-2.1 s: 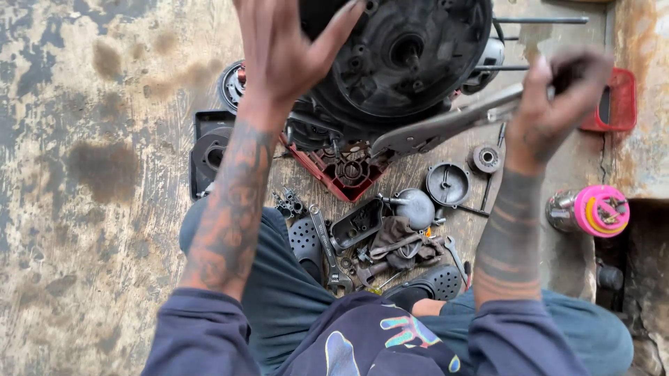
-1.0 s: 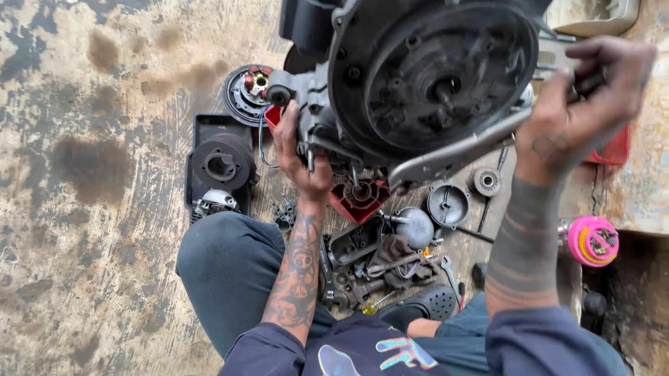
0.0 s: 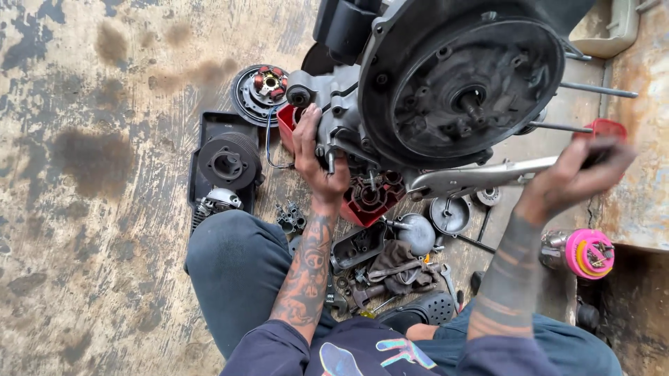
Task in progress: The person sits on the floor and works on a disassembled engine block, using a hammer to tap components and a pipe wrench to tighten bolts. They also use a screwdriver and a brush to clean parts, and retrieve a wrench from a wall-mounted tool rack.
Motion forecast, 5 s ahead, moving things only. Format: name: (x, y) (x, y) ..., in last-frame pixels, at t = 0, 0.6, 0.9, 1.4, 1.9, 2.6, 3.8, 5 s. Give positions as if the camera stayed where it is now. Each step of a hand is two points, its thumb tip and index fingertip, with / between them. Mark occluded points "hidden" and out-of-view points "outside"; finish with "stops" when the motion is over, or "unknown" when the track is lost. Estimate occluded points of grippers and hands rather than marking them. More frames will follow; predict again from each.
silver locking pliers: (497, 173) (490, 177) (479, 182) (480, 184) (475, 151) (476, 145) (481, 151) (467, 153)
grey and black engine block: (439, 94) (432, 97) (431, 95) (431, 99) (429, 89) (427, 84) (425, 90) (412, 96)
left hand: (341, 145)/(320, 108) (337, 151)/(315, 113) (336, 150)/(314, 113) (333, 150)/(312, 115) (356, 190)/(333, 134) (448, 111)/(463, 37) (444, 106)/(456, 37) (432, 109)/(446, 37)
right hand: (581, 144)/(591, 142) (563, 152)/(575, 147) (547, 171)/(557, 163) (551, 163)/(551, 151) (523, 102)/(521, 105) (499, 116)/(511, 113) (500, 137)/(508, 120) (474, 144)/(486, 124)

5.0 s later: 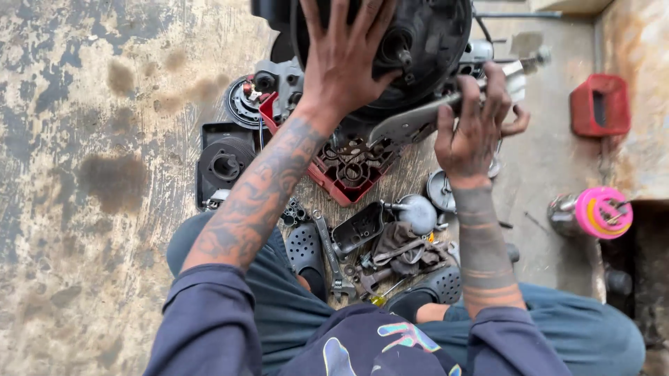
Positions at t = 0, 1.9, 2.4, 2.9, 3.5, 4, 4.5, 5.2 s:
silver locking pliers: (439, 110) hidden hidden (470, 40) stops
grey and black engine block: (371, 57) (388, 30) (386, 31) (408, 25) (342, 35) (352, 33) stops
left hand: (397, 70)/outside (293, 121)/(290, 90) (292, 118)/(293, 88) (301, 112)/(288, 89) (307, 99)/(304, 84) (314, 90)/(303, 57) (337, 95)/(322, 68) (327, 98)/(330, 66)

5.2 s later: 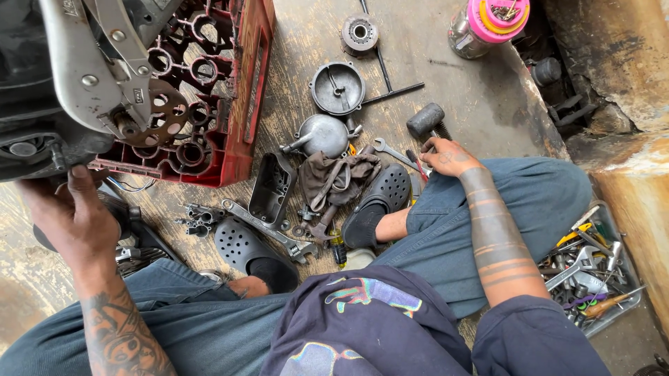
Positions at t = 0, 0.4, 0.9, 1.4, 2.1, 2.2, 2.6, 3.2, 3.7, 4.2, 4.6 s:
grey and black engine block: (37, 94) (37, 94) (37, 94) (37, 94) (37, 94) (37, 94) (37, 94) outside (13, 43) outside outside
steel claw hammer: (325, 221) (325, 221) (325, 221) (333, 223) (307, 230) (295, 233) (241, 213) (227, 171) (200, 203) (172, 245) (49, 227)
dirty grey-brown rag: (337, 178) (337, 178) (337, 178) (337, 178) (299, 216) (290, 221) (294, 220) (300, 217) stops
left hand: (76, 168)/(31, 144) (71, 162)/(23, 141) (57, 168)/outside (76, 176)/(5, 158) (31, 193)/outside (28, 193)/outside (50, 176)/outside (31, 184)/outside (15, 190)/(20, 166) (34, 221)/outside (44, 213)/outside
right hand: (425, 157)/(425, 152) (427, 155)/(429, 151) (374, 190)/(367, 183) (345, 208)/(338, 203) (316, 242)/(308, 231) (305, 247)/(291, 232) (251, 216)/(251, 207) (243, 177)/(237, 157) (219, 195)/(207, 172) (204, 240)/(190, 229) (129, 237)/(120, 227)

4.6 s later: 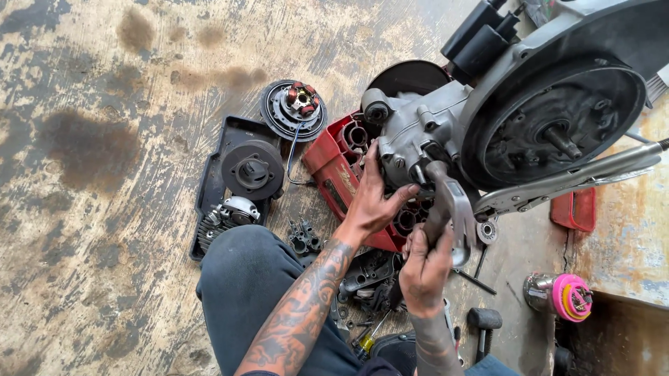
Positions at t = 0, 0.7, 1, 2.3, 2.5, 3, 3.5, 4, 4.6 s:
grey and black engine block: (517, 131) (516, 114) (520, 111) (506, 113) (512, 110) stops
steel claw hammer: (447, 209) (584, 214) (496, 198) outside (501, 270) (420, 231) (419, 222) (415, 240) (394, 232)
left hand: (417, 187)/(379, 136) (421, 177)/(380, 125) (421, 178)/(386, 127) (410, 174)/(374, 130) (411, 173)/(372, 128) (399, 171)/(376, 133) (397, 166)/(379, 129) (401, 166)/(384, 130) (400, 171)/(379, 135)
right hand: (420, 237)/(423, 227) (577, 232)/(613, 186) (547, 193)/(537, 161) outside (480, 290)/(481, 274) (417, 241)/(421, 222) (411, 236)/(421, 218) (412, 242)/(416, 226) (395, 242)/(399, 226)

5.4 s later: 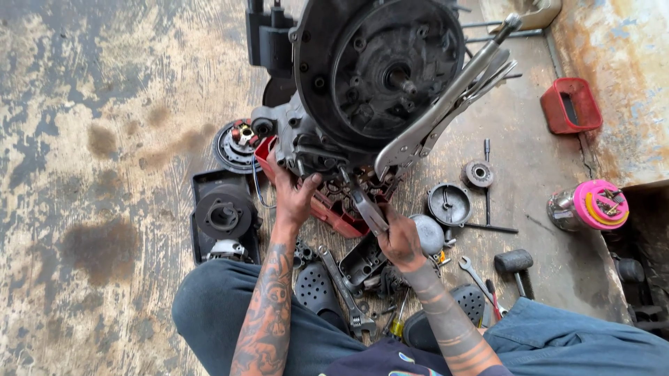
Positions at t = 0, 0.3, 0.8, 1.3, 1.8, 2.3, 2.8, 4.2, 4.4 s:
grey and black engine block: (366, 84) (377, 72) (358, 78) (359, 96) (366, 109) (331, 114) (316, 133) (358, 120) (372, 131)
steel claw hammer: (369, 211) (369, 206) (370, 219) (338, 217) (372, 238) (466, 254) (470, 234) (494, 242) (510, 241)
left hand: (321, 172)/(285, 138) (306, 170)/(287, 138) (285, 169)/(282, 142) (278, 167)/(288, 150) (291, 188)/(297, 172) (296, 214)/(288, 178) (262, 223)/(267, 189) (277, 178)/(276, 165) (288, 182)/(282, 167)
right hand: (375, 211)/(374, 206) (376, 209)/(373, 206) (374, 220)/(371, 211) (341, 224)/(352, 206) (369, 239)/(372, 223) (450, 265)/(457, 255) (455, 240)/(451, 246) (487, 249)/(496, 247) (503, 250)/(512, 244)

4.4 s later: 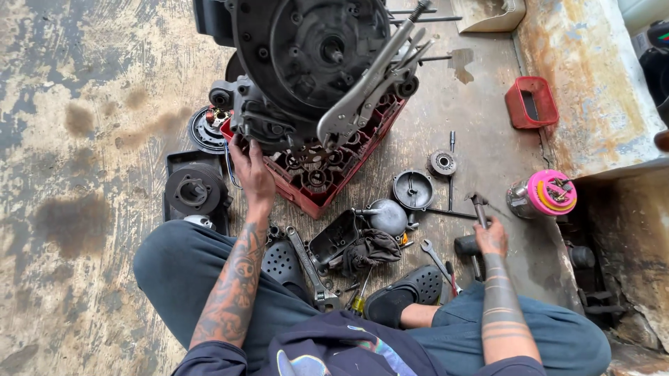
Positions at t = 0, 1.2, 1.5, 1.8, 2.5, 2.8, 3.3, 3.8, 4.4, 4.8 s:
silver locking pliers: (368, 84) (368, 84) (368, 84) (368, 84) (368, 84) (437, 56) (431, 67) hidden hidden hidden
grey and black engine block: (308, 63) (369, 29) stops
steel claw hammer: (482, 216) (460, 246) (454, 246) (451, 244) (539, 260) stops
left hand: (252, 140)/(248, 129) (271, 150)/(253, 133) (270, 146)/(254, 129) (266, 150)/(252, 133) (351, 177)/(352, 164) outside outside outside outside outside
right hand: (475, 225)/(485, 220) (459, 248)/(458, 236) (452, 249)/(453, 237) (449, 244)/(450, 240) (504, 23)/(479, 16) outside outside outside outside outside

